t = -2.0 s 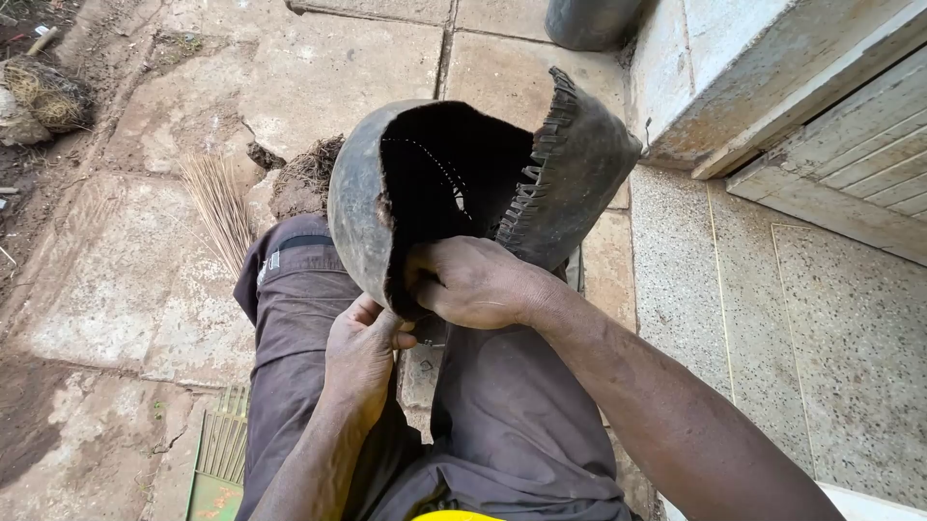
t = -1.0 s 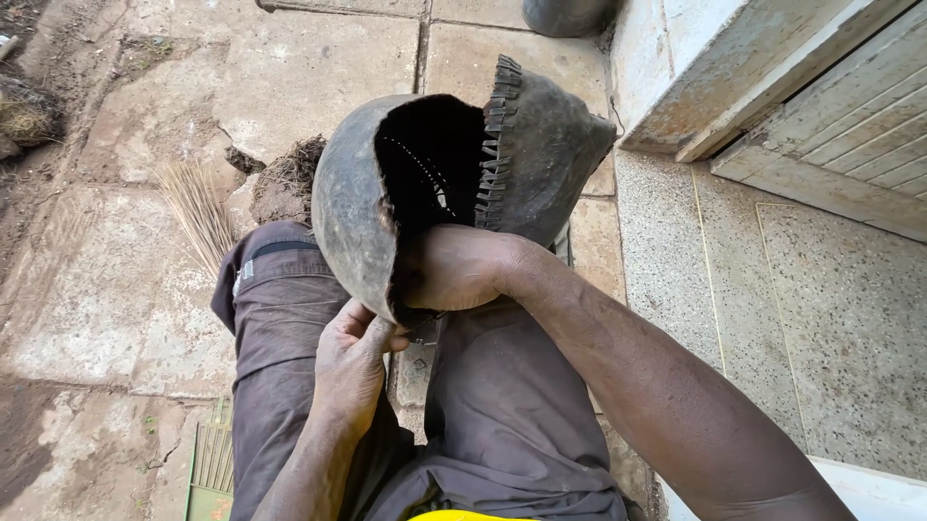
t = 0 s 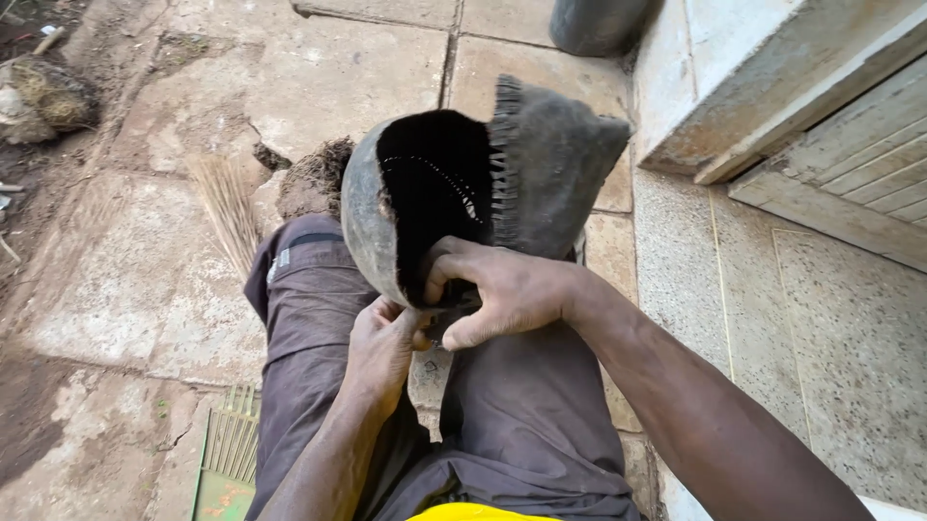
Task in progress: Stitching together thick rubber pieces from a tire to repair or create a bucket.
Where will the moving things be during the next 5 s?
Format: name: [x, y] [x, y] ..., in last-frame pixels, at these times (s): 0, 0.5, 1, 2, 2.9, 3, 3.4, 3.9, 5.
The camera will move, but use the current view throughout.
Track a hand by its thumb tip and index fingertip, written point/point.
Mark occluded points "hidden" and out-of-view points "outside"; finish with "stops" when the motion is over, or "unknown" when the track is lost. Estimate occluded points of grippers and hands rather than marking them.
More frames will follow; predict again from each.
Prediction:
black stitched rubber bucket: [471, 195] [481, 174] [486, 171] [493, 188] [485, 199] [486, 201] [484, 204] [482, 199] [474, 193]
left hand: [433, 311]/[430, 310] [437, 312]/[434, 316] [440, 303]/[439, 316] [427, 310]/[436, 295] [412, 321]/[425, 312] [410, 322]/[425, 311] [410, 324]/[424, 309] [418, 324]/[428, 294] [429, 301]/[437, 304]
right hand: [454, 339]/[439, 298] [452, 277]/[455, 270] [452, 267]/[453, 266] [467, 277]/[447, 261] [463, 278]/[433, 271] [466, 286]/[427, 276] [448, 293]/[435, 287] [435, 287]/[435, 295] [437, 296]/[434, 299]

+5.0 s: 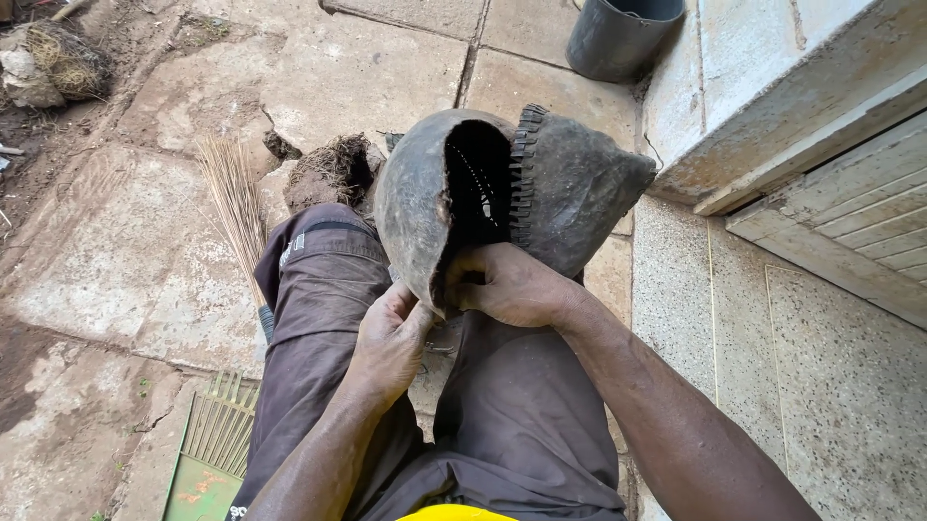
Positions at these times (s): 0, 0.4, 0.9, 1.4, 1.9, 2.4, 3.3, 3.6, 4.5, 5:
black stitched rubber bucket: [500, 198] [501, 200] [511, 173] [513, 180] [514, 168] [515, 177] [511, 189] [522, 191] [502, 191] [520, 199]
left hand: [445, 301]/[452, 305] [444, 293]/[441, 310] [441, 290]/[442, 299] [447, 301]/[456, 304] [473, 319]/[464, 340] [447, 298]/[443, 277] [440, 294]/[446, 275] [454, 292]/[446, 265] [434, 270]/[437, 267] [416, 259]/[422, 242]
right hand: [453, 297]/[449, 300] [456, 299]/[445, 281] [462, 259]/[456, 254] [463, 263]/[462, 261] [466, 245]/[468, 247] [475, 260]/[474, 260] [471, 285]/[460, 272] [486, 295]/[468, 287] [443, 278]/[439, 264] [429, 266]/[443, 264]

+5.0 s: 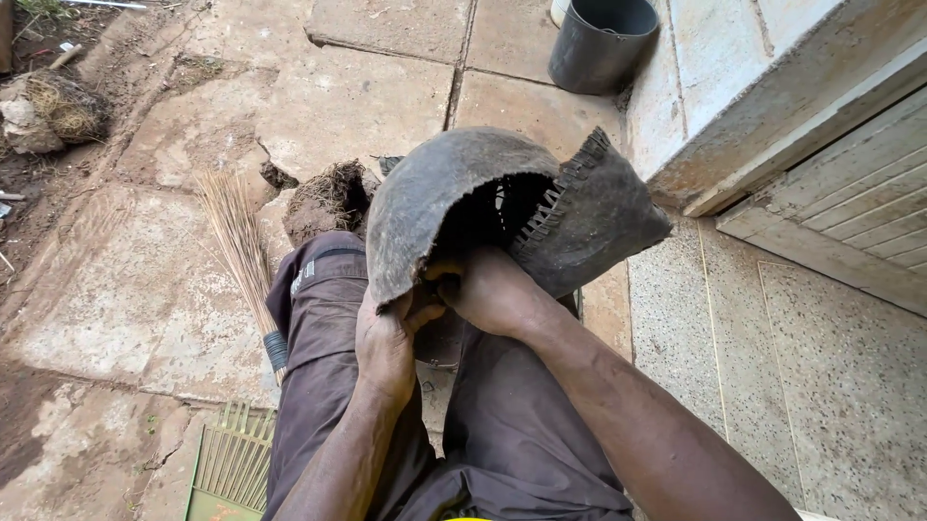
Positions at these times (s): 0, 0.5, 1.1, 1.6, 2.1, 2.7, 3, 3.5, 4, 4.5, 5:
black stitched rubber bucket: [504, 214] [503, 205] [505, 179] [499, 186] [493, 186] [497, 183] [498, 185] [497, 185] stops
left hand: [407, 281]/[412, 264] [422, 278]/[417, 263] [440, 295]/[448, 273] [445, 279]/[446, 271] [451, 278]/[444, 266] [453, 281]/[449, 263] [450, 278]/[452, 270] [461, 291]/[455, 282] [447, 283]/[452, 279] [431, 275]/[445, 270] [455, 290]/[454, 275]
right hand: [420, 286]/[434, 282] [429, 280]/[440, 280] [463, 256]/[460, 255] [477, 261]/[470, 270] [470, 262]/[459, 277] [464, 263]/[476, 282] [471, 261]/[481, 281] [496, 268]/[478, 265] [498, 272]/[474, 260] [449, 281]/[453, 252] [459, 257]/[447, 265]

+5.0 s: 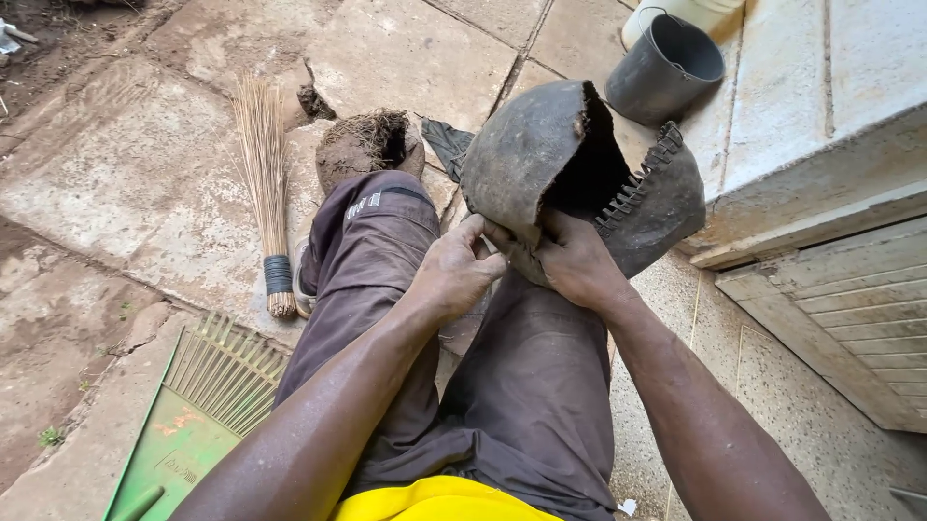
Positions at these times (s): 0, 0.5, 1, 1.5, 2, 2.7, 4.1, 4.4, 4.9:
left hand: [502, 266]/[504, 252] [498, 257]/[505, 271] [498, 269]/[505, 263] [506, 267]/[511, 261] [503, 242]/[499, 273] [502, 271]/[509, 269] [505, 279]/[506, 287] [503, 261]/[505, 289] [513, 302]/[497, 317]
right hand: [526, 233]/[510, 238] [534, 256]/[513, 251] [524, 257]/[525, 253] [547, 236]/[531, 225] [536, 252]/[529, 240] [536, 233]/[535, 238] [522, 242]/[521, 245] [536, 232]/[533, 235] [528, 227]/[529, 229]

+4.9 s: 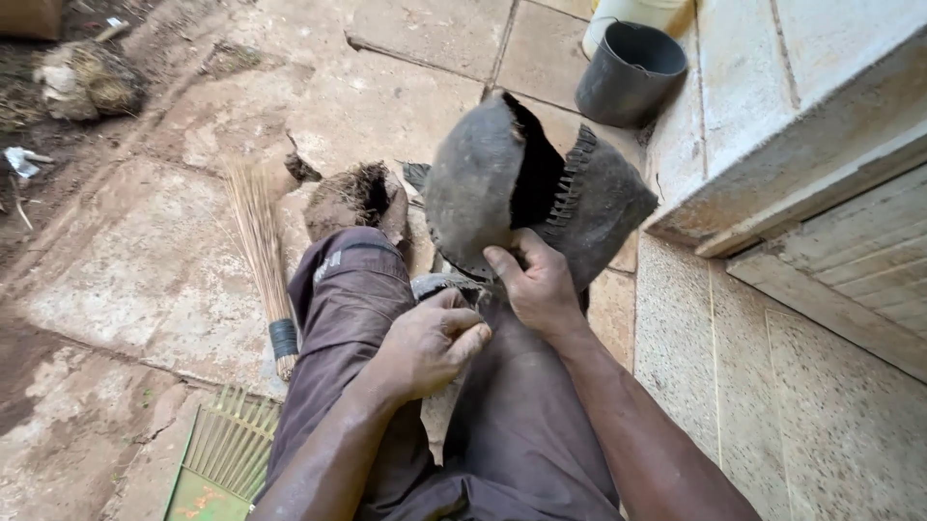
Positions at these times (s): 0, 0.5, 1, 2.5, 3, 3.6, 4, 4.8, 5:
thin stitching wire: [477, 290] [465, 285] [474, 292] [488, 293] [496, 320] [490, 320] [500, 318] hidden hidden
left hand: [483, 331]/[472, 348] [458, 294]/[460, 274] [472, 298]/[475, 276] [481, 296]/[486, 286] [483, 300]/[479, 292] [478, 298]/[474, 289] [486, 298]/[486, 295] [481, 293]/[480, 270] [473, 287]/[483, 278]
right hand: [489, 254]/[492, 256] [502, 257]/[504, 265] [502, 257]/[494, 264] [507, 251]/[502, 254] [500, 296]/[490, 284] [509, 284]/[498, 276] [510, 284]/[504, 277] [506, 280]/[497, 276] [503, 271]/[497, 275]

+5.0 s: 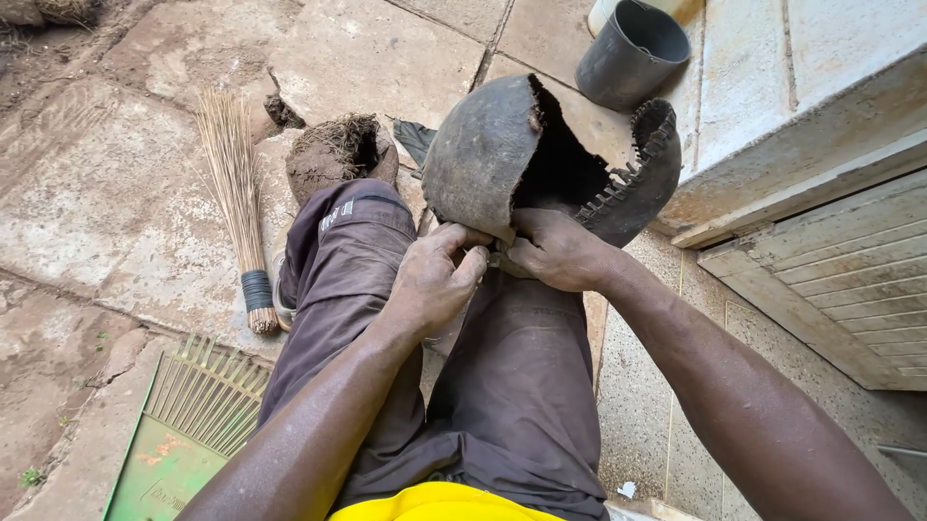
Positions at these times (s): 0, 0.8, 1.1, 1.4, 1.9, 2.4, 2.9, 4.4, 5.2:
left hand: [481, 257]/[490, 248] [489, 271]/[483, 267] [488, 264]/[486, 261] [481, 263]/[484, 251] [481, 256]/[485, 252] [473, 253]/[480, 251] [484, 266]/[487, 260] [488, 264]/[490, 258] [489, 255]/[496, 250]
right hand: [512, 243]/[503, 247] [503, 253]/[497, 258] [508, 247]/[498, 247] [507, 251]/[495, 246] [511, 264]/[501, 258] [506, 245]/[497, 247] [504, 247]/[503, 251] [512, 248]/[497, 241] [502, 242]/[492, 242]

